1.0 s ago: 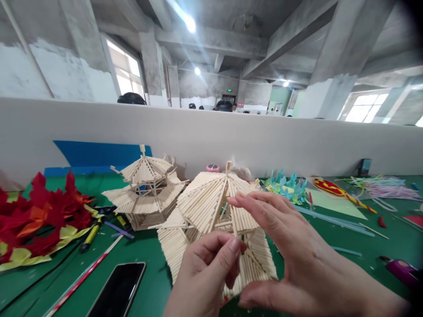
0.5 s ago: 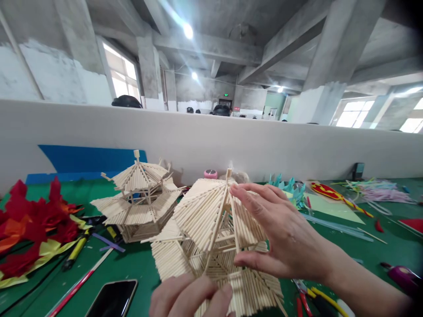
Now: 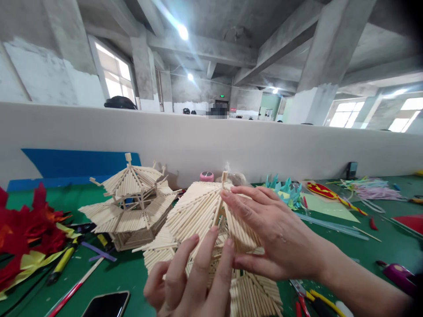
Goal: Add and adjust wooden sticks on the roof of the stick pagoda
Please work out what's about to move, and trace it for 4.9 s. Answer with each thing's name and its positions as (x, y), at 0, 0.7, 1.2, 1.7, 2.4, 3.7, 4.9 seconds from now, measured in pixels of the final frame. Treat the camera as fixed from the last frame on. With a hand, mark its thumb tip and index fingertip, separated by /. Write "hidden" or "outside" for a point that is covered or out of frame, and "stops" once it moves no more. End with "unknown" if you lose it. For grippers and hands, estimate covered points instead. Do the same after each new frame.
left hand: (215, 264)/(231, 243) (225, 259)/(232, 242) (228, 263)/(232, 237) (218, 260)/(230, 237) (220, 258)/(231, 235) (216, 254)/(230, 231) (214, 253)/(230, 232)
right hand: (235, 263)/(221, 199) (236, 259)/(225, 195) (235, 259)/(229, 196) (236, 259)/(231, 193) (236, 259)/(232, 197) (235, 256)/(233, 197) (243, 249)/(232, 199)

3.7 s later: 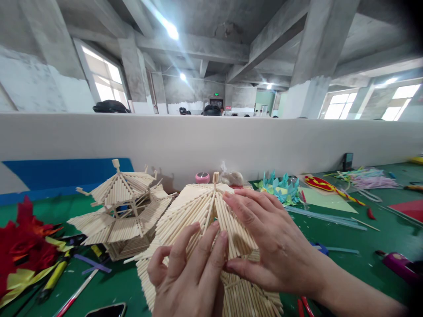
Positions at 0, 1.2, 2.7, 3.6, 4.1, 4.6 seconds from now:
left hand: (210, 261)/(223, 236) (207, 261)/(223, 237) (223, 265)/(225, 238) (224, 265)/(227, 239) unknown
right hand: (227, 264)/(223, 201) (236, 255)/(221, 203) (223, 268)/(216, 181) (228, 254)/(216, 187) (370, 248)/(389, 214) outside

